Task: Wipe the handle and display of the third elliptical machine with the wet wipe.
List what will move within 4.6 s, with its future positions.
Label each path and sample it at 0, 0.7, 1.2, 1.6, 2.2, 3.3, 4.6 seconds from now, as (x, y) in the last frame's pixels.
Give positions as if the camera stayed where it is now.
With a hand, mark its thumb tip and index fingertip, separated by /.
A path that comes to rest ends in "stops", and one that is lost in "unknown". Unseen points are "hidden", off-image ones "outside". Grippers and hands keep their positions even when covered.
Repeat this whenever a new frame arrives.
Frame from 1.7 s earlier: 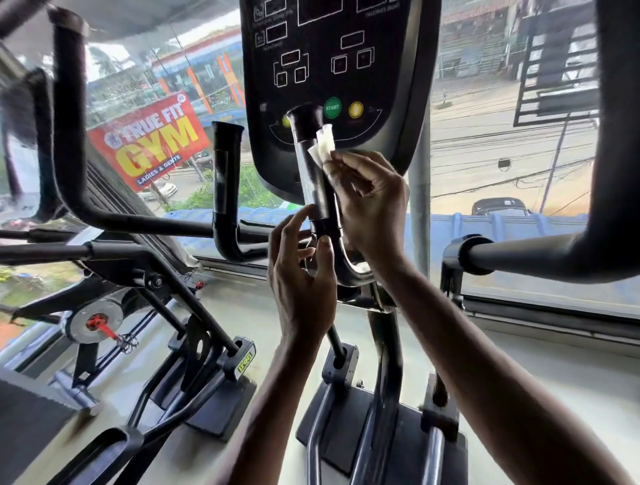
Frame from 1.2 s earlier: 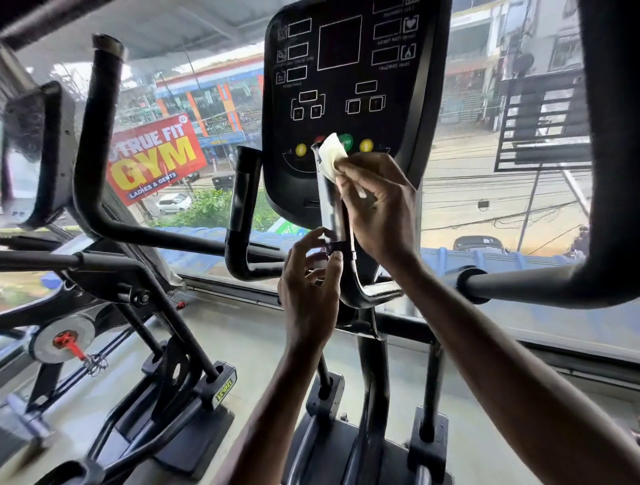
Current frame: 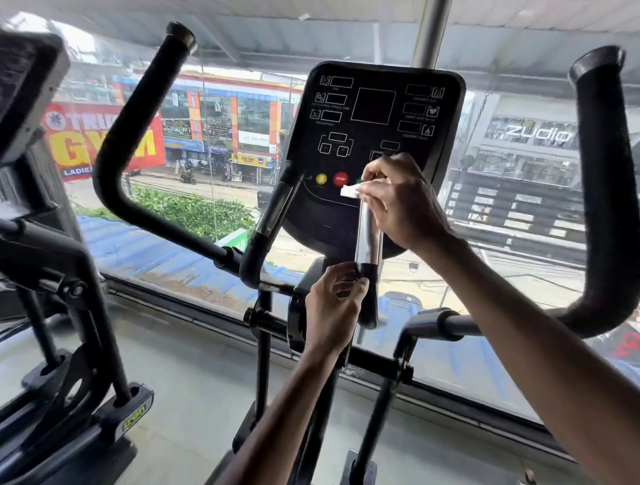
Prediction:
white wet wipe: (350, 191) (332, 300) (308, 298) (355, 309) (356, 319) (364, 313) (364, 328)
left hand: (365, 280)/(362, 269) (344, 317)/(329, 286) (312, 301)/(309, 307) (348, 329)/(343, 303) (351, 341)/(348, 315) (361, 335)/(358, 313) (372, 349)/(360, 323)
right hand: (361, 195)/(362, 195) (341, 297)/(345, 298) (375, 280)/(372, 275) (355, 299)/(367, 275) (360, 303)/(369, 280) stops

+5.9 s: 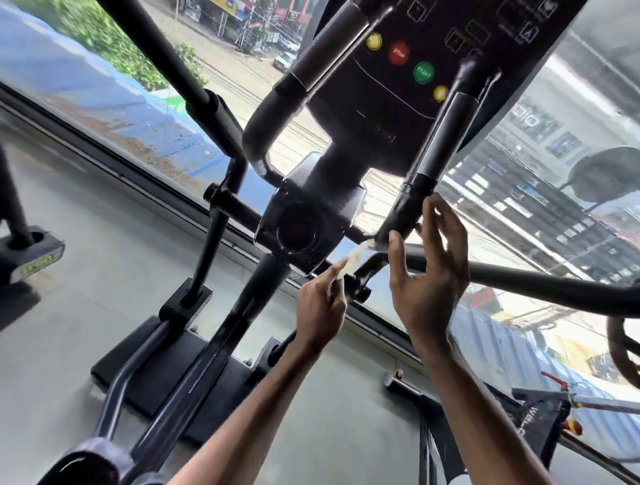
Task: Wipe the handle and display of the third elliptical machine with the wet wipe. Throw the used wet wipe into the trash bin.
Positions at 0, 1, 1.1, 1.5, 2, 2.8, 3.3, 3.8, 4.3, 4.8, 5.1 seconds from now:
white wet wipe: (358, 257) outside outside hidden hidden hidden hidden hidden hidden hidden hidden
left hand: (336, 275)/(344, 255) outside unknown
right hand: (403, 231)/(432, 204) outside outside unknown

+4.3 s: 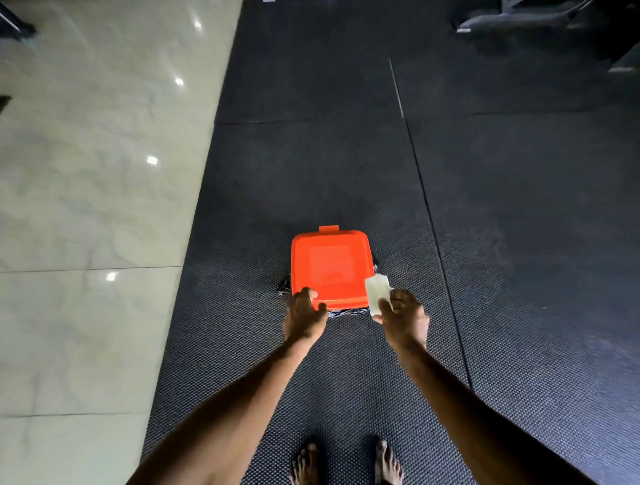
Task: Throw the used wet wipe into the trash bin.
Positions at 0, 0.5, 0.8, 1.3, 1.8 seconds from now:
white wet wipe: (378, 294) (368, 292) (371, 296) (373, 301) (342, 270)
orange trash bin lid: (332, 269) (332, 269) (332, 269) (331, 258) (342, 222)
left hand: (323, 303)/(316, 295) (329, 320)/(325, 298) (327, 328)/(330, 295) (331, 294)/(327, 269) (330, 229)/(321, 218)
right hand: (382, 301)/(386, 299) (374, 297)/(379, 294) (377, 302)/(381, 299) (379, 303)/(380, 303) (346, 275)/(348, 270)

